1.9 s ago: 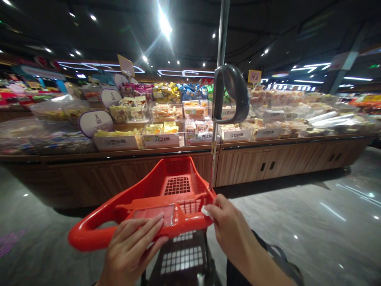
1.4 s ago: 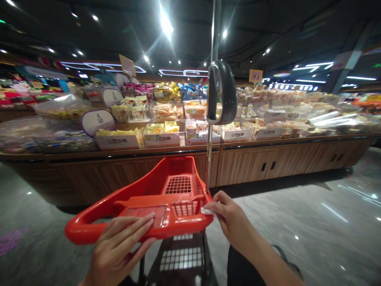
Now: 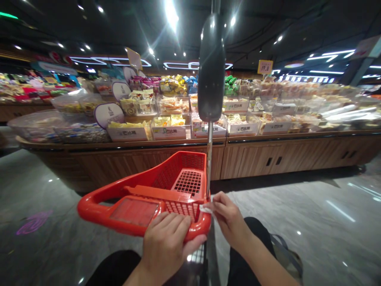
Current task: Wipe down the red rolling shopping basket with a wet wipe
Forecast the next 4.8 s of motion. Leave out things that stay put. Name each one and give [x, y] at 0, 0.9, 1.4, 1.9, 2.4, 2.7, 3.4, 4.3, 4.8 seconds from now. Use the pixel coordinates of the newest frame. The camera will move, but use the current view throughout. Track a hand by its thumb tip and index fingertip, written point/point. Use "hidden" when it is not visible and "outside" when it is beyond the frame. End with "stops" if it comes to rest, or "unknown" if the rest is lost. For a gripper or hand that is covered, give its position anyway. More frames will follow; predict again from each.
red rolling shopping basket: [171, 195] [178, 195] [187, 194] [191, 192] [193, 192] [193, 192] [190, 190] stops
white wet wipe: [205, 208] [200, 227] [193, 224] [193, 219] [195, 206] [187, 208] [192, 202] [157, 200] [156, 185]
left hand: [202, 232]/[193, 224] [191, 247]/[183, 231] [175, 251]/[173, 225] [162, 242]/[165, 219] [176, 220]/[174, 212] [172, 215]/[170, 214] [169, 210]/[163, 212] [159, 210]/[152, 210] [155, 211]/[147, 212]
right hand: [213, 213]/[202, 209] [210, 232]/[197, 223] [203, 230]/[190, 219] [203, 224]/[191, 214] [200, 210]/[190, 204] [195, 213]/[184, 206] [196, 205]/[186, 200] [160, 198]/[156, 202] [158, 187]/[159, 190]

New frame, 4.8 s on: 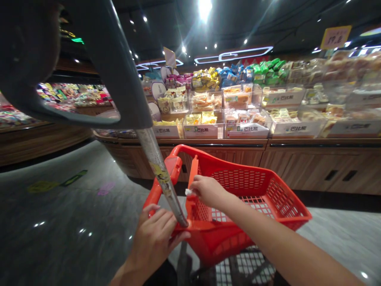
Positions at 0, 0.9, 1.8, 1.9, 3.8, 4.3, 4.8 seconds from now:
red rolling shopping basket: [229, 208] [222, 207] [222, 209] [222, 208] hidden hidden [216, 206]
white wet wipe: [189, 192] [185, 192] [184, 196] [183, 194] [192, 161] [191, 169] [190, 179]
left hand: [190, 230]/[181, 227] [185, 231]/[179, 230] stops
right hand: [191, 194]/[192, 198] [192, 192]/[190, 196] [188, 198]/[187, 199] [187, 196]/[187, 196] [192, 164]/[192, 163] unknown

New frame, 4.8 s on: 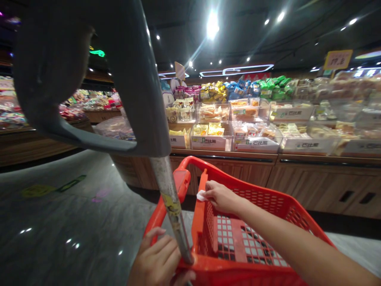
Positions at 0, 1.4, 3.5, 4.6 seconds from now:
red rolling shopping basket: [237, 234] [241, 239] [241, 252] [241, 252]
white wet wipe: [201, 195] [198, 214] outside outside
left hand: [196, 268]/[184, 262] [195, 265]/[186, 256] outside outside
right hand: [204, 200]/[203, 202] [204, 220]/[197, 223] outside outside

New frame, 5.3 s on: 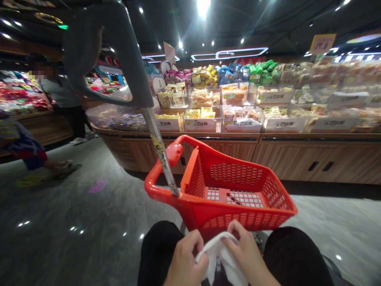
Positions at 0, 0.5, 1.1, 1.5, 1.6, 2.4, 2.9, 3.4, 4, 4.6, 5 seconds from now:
red rolling shopping basket: [221, 195] [221, 195] [221, 193] [220, 192] [221, 194] [218, 192] [217, 192] [214, 190] [213, 188] stops
white wet wipe: [219, 253] [221, 242] [199, 199] [190, 200] [196, 201] [198, 201] [208, 202] [216, 201] [232, 203] [215, 199] [240, 204]
left hand: [199, 257]/[199, 257] [189, 238]/[195, 226] [180, 191]/[177, 190] [180, 192]/[177, 188] [180, 192]/[177, 189] [183, 191]/[176, 190] [183, 190]/[176, 189] [182, 187]/[175, 186] [178, 188]/[167, 175] [206, 195]/[205, 193] [206, 195]/[204, 193]
right hand: [223, 238]/[229, 240] [220, 231]/[213, 228] [200, 206]/[196, 200] [194, 200]/[185, 201] [197, 200]/[188, 201] [202, 204]/[194, 202] [212, 205]/[204, 203] [219, 204]/[212, 202] [235, 205]/[228, 201] [220, 203]/[213, 198] [242, 207]/[234, 203]

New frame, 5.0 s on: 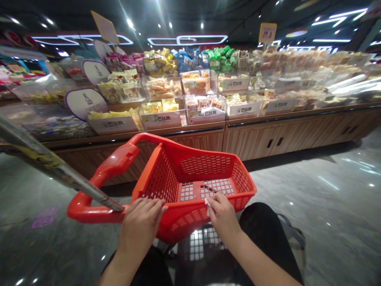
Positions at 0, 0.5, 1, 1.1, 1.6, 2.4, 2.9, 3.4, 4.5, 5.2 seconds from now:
red rolling shopping basket: [177, 191] [177, 191] [177, 190] [177, 190] [176, 190] [173, 190] [172, 188] [171, 188] [171, 186] [170, 185]
white wet wipe: [207, 203] [213, 200] [222, 199] [216, 201] [220, 201] [235, 201] [231, 204] [225, 206] [229, 209] [240, 214]
left hand: [166, 206]/[165, 203] [166, 206]/[165, 202] [164, 205]/[163, 202] [164, 205]/[164, 202] [160, 205]/[159, 201] [208, 206]/[205, 199] [206, 204]/[206, 205] [203, 206]/[202, 206] [196, 208]/[196, 207] [187, 212]/[188, 208]
right hand: [209, 205]/[202, 203] [215, 203]/[208, 203] [224, 200]/[217, 199] [220, 202]/[212, 201] [223, 202]/[216, 201] [237, 203]/[230, 200] [234, 208]/[226, 206] [232, 212]/[223, 208] [237, 216]/[227, 212] [244, 218]/[235, 215]

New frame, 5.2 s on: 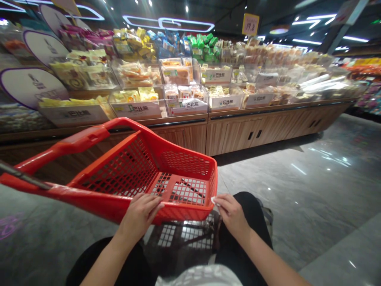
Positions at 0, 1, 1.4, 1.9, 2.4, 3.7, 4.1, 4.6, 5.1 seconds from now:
red rolling shopping basket: [143, 180] [139, 179] [138, 181] [139, 183] [139, 183] [147, 185] [152, 183] [155, 183] [156, 183]
white wet wipe: [214, 201] [207, 203] [206, 208] [206, 214] [207, 213] [216, 196] [210, 216] [206, 215] [208, 207]
left hand: [162, 204]/[164, 201] [198, 221]/[196, 223] [198, 224]/[197, 227] [196, 230]/[196, 233] [197, 232]/[197, 235] [190, 254]/[186, 254] [183, 254]/[177, 254] [175, 260]/[163, 257] [168, 262]/[156, 256]
right hand: [217, 204]/[209, 203] [211, 207]/[203, 207] [210, 209]/[203, 209] [210, 213]/[203, 213] [210, 212]/[204, 214] [217, 196]/[212, 197] [214, 212]/[206, 212] [212, 216]/[203, 215] [212, 208]/[205, 209]

